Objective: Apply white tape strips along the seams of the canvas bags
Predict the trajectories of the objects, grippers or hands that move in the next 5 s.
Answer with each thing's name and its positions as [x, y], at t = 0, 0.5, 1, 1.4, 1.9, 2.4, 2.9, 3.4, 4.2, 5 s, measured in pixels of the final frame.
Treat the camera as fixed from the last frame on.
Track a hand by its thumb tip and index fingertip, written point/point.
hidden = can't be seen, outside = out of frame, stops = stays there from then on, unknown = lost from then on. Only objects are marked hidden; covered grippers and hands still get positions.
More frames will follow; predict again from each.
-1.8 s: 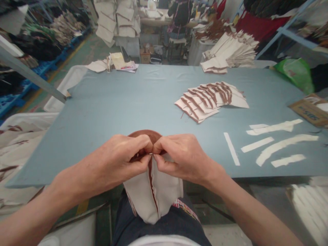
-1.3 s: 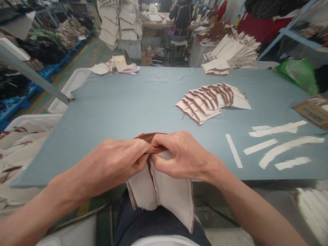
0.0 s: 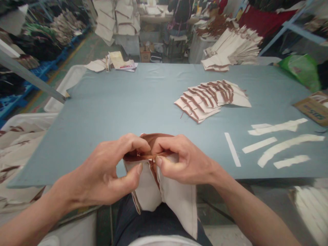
cream canvas bag with brown lining: [161, 183] [155, 187] [156, 193] [157, 187] [145, 193] [145, 193] [149, 186] [157, 189] [154, 193] [154, 191]
left hand: [137, 158]/[146, 159] [145, 158]/[137, 165] [153, 162]/[135, 177] [149, 172]/[136, 194] [117, 168]/[113, 189] [115, 171]/[140, 166] [149, 167]/[149, 177] [156, 172]/[154, 181] [157, 172]/[155, 181] [158, 172]/[151, 181]
right hand: [159, 162]/[162, 166] [161, 163]/[157, 167] [159, 164]/[158, 172] [167, 153]/[172, 158] [176, 163]/[181, 167] [149, 169]/[158, 170] [159, 168]/[162, 166] [157, 173]/[168, 171] [156, 180]/[163, 172] [156, 170]/[161, 173]

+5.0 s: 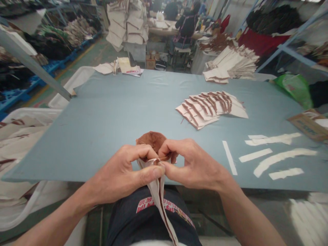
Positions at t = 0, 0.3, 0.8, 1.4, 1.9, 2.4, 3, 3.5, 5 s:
cream canvas bag with brown lining: [156, 183] [160, 178] [157, 176] [154, 178] [154, 178] [153, 179] [134, 183] [137, 184] [144, 180]
left hand: [161, 166]/[154, 175] [159, 161]/[156, 173] [158, 159]/[155, 172] [154, 159]/[150, 173] [146, 155]/[141, 163] [150, 156]/[142, 166] [133, 155]/[120, 173] [128, 162]/[123, 172] [132, 157]/[135, 168]
right hand: [159, 164]/[164, 167] [160, 162]/[164, 160] [162, 155]/[161, 161] [165, 154]/[161, 159] [157, 151]/[158, 156] [153, 162]/[158, 162] [140, 168]/[143, 171] [141, 165]/[145, 170] [148, 160]/[151, 163]

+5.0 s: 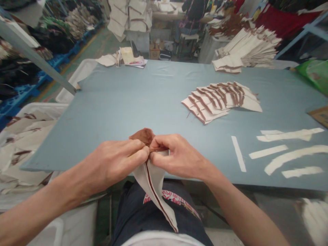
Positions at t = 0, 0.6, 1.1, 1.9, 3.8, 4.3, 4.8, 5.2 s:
cream canvas bag with brown lining: [151, 178] [158, 179] [157, 178] [159, 175] hidden hidden hidden [152, 145]
straight white tape strip: [239, 154] [239, 154] [239, 154] [239, 154] [243, 148] [239, 135] [226, 122] [180, 127]
left hand: [137, 153]/[140, 164] [140, 161]/[155, 159] [146, 155]/[152, 156] [152, 149]/[151, 151] unknown
right hand: [154, 157]/[157, 160] [158, 154]/[160, 160] [167, 160]/[166, 165] [164, 155]/[167, 159] [239, 138]/[243, 138] [234, 135]/[237, 135] [218, 130]/[218, 132] [183, 134]/[184, 136]

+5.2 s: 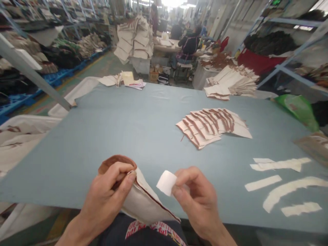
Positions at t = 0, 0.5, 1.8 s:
cream canvas bag with brown lining: [137, 195] [120, 222] [126, 223]
straight white tape strip: [168, 183] [126, 189] [145, 198]
left hand: [134, 172]/[133, 177] [129, 189]/[126, 193] [123, 186]/[140, 195]
right hand: [172, 187]/[173, 189] [132, 188]/[126, 190] [132, 196]/[141, 191]

